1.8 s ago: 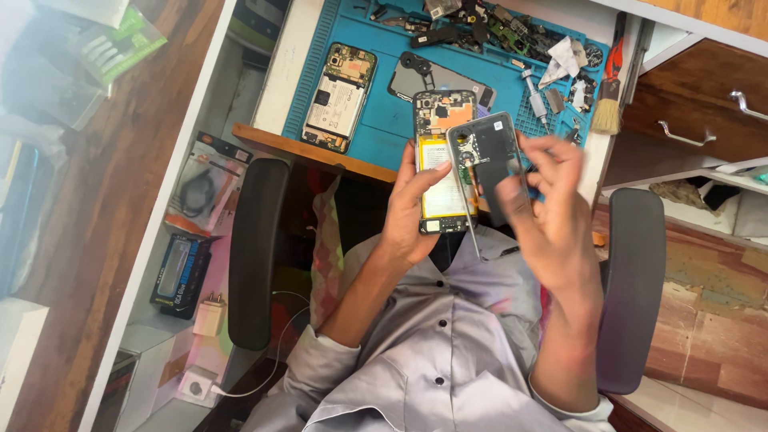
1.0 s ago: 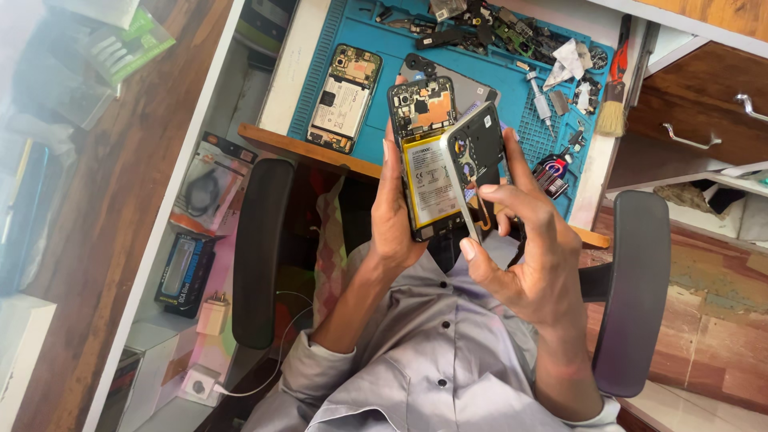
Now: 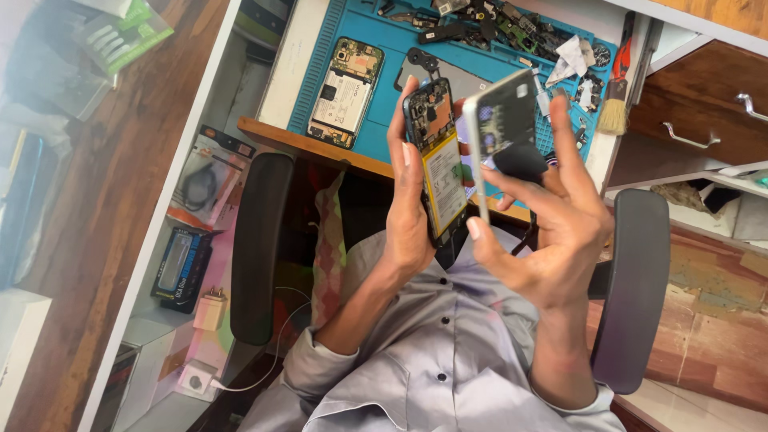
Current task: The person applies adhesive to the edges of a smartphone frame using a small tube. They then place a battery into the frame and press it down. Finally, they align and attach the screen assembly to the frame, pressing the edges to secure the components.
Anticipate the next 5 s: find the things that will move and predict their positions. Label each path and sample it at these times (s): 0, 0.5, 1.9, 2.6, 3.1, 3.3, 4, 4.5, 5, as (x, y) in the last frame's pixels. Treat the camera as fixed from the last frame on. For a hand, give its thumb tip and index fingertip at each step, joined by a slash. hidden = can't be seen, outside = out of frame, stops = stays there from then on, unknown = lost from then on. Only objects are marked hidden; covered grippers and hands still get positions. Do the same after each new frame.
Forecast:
open smartphone body with yellow-edged battery: (437, 162) (445, 174) (448, 184) (449, 187) (450, 188) (450, 188) (454, 190) (455, 191) (453, 198)
silver phone frame with black cover plate: (509, 156) (471, 170) (470, 167) (462, 171) (457, 174) (455, 174) (457, 175) (457, 176) (462, 180)
left hand: (400, 144)/(409, 89) (418, 168)/(415, 90) (417, 156)/(422, 100) (418, 154)/(417, 106) (418, 153)/(420, 108) (415, 152)/(422, 111) (411, 153)/(431, 113) (414, 154)/(435, 115) (420, 157)/(433, 116)
right hand: (481, 219)/(495, 170) (450, 229)/(488, 158) (467, 210)/(472, 147) (468, 209)/(458, 144) (464, 213)/(458, 149) (458, 213)/(457, 149) (448, 220)/(452, 153) (444, 221)/(452, 154) (435, 225)/(442, 165)

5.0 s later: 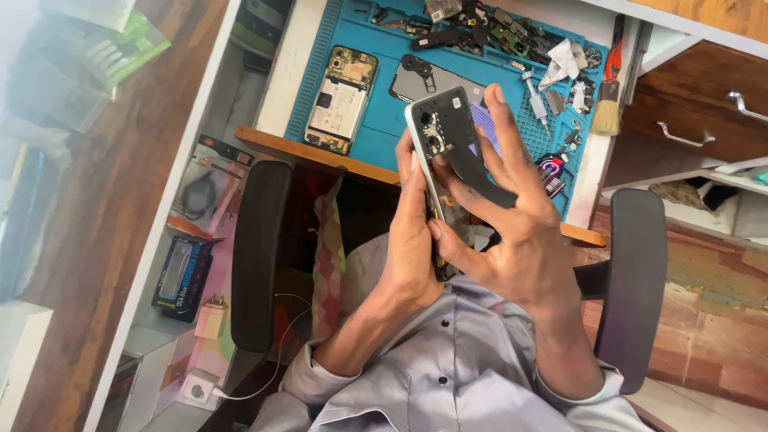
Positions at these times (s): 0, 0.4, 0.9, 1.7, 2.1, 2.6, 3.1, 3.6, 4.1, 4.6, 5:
open smartphone body with yellow-edged battery: (446, 198) (435, 180) (436, 176) (431, 171) (441, 172) (441, 188) (450, 196) (463, 204) (469, 213) (469, 225) (457, 217)
silver phone frame with black cover plate: (455, 180) (444, 171) (435, 170) (431, 168) (441, 169) (443, 185) (450, 193) (463, 201) (469, 209) (469, 221) (457, 213)
folded purple cloth: (484, 125) (484, 125) (484, 125) (499, 125) (482, 162) (434, 120) (412, 157) (427, 155) (448, 150) (454, 163) (445, 149)
left hand: (413, 158)/(425, 117) (383, 147)/(395, 90) (422, 156)/(394, 91) (394, 140)/(413, 107) (412, 140)/(417, 97) (418, 143)/(394, 95) (426, 152)/(443, 142) (442, 163)/(454, 150) (442, 175)/(455, 158) (445, 184)/(461, 177) (435, 167)/(448, 180)
right hand: (428, 225)/(435, 165) (422, 220)/(468, 152) (424, 245)/(526, 159) (495, 146)/(510, 139) (489, 171)/(477, 148) (477, 163)/(455, 153) (492, 168)/(469, 168) (496, 151)/(470, 154) (522, 166)/(496, 173) (518, 172)/(497, 167) (480, 152)/(471, 160)

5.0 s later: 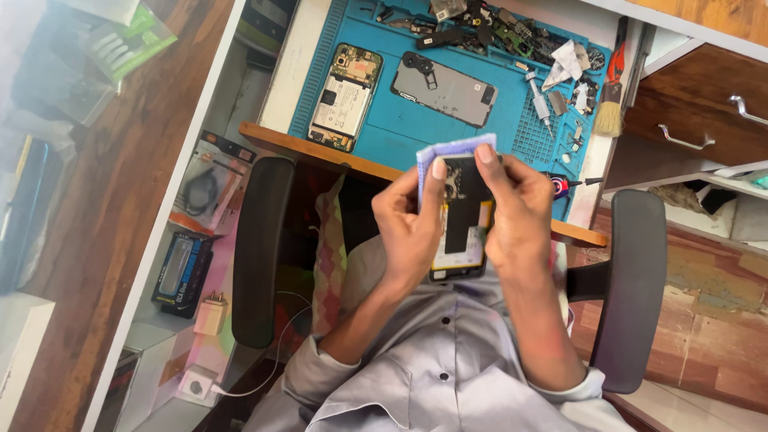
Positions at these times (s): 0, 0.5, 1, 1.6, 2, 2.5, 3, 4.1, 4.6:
open smartphone body with yellow-edged battery: (461, 217) (450, 180) (434, 180) (421, 165) (398, 146) (390, 144) (394, 143) (419, 158) (416, 175)
silver phone frame with black cover plate: (461, 214) (449, 177) (433, 177) (420, 161) (397, 144) (388, 142) (392, 141) (419, 154) (415, 170)
folded purple cloth: (450, 150) (409, 123) (393, 122) (371, 124) (343, 121) (342, 143) (347, 143) (421, 170) (416, 183)
left hand: (440, 168)/(453, 181) (411, 143)/(434, 137) (393, 144)/(420, 149) (368, 130)/(409, 118) (375, 122)/(405, 84) (417, 135)/(397, 79) (398, 135)/(395, 83) (403, 171)/(384, 151) (398, 180)/(379, 159)
right hand: (484, 152)/(475, 161) (488, 173)/(461, 160) (476, 181)/(448, 180) (465, 196)/(437, 196) (448, 203)/(432, 169) (460, 188)/(436, 182) (441, 192)/(436, 173) (493, 178)/(521, 151) (497, 175)/(512, 159)

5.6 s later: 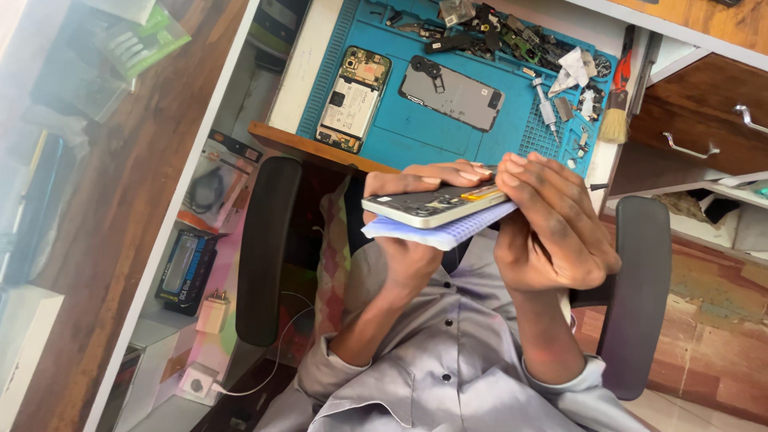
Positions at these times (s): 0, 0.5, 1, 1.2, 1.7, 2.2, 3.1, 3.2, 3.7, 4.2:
open smartphone body with yellow-edged battery: (450, 204) (503, 208) (516, 203) (534, 192) (576, 184) (569, 171) (585, 186) (588, 182) (578, 192) (577, 175)
silver phone frame with black cover plate: (448, 202) (503, 207) (516, 199) (534, 189) (576, 180) (569, 167) (585, 180) (588, 176) (578, 188) (577, 170)
folded purple cloth: (442, 232) (507, 242) (512, 221) (534, 207) (583, 201) (599, 185) (598, 197) (600, 195) (584, 210) (589, 201)
left hand: (448, 204)/(427, 185) (507, 220)/(483, 187) (481, 211)/(495, 184) (492, 193)/(510, 166) (496, 182)/(506, 151) (508, 185)/(530, 147) (493, 189)/(472, 154) (494, 189)/(474, 151) (470, 171)/(474, 156) (523, 197)/(475, 110)
right hand: (515, 177)/(509, 170) (522, 226)/(551, 190) (555, 189)/(572, 179) (581, 194)/(594, 180) (588, 193)/(665, 163) (530, 180)/(551, 165) (546, 194)/(581, 174) (548, 196)/(585, 177) (548, 202)/(592, 179) (565, 195)/(587, 166)

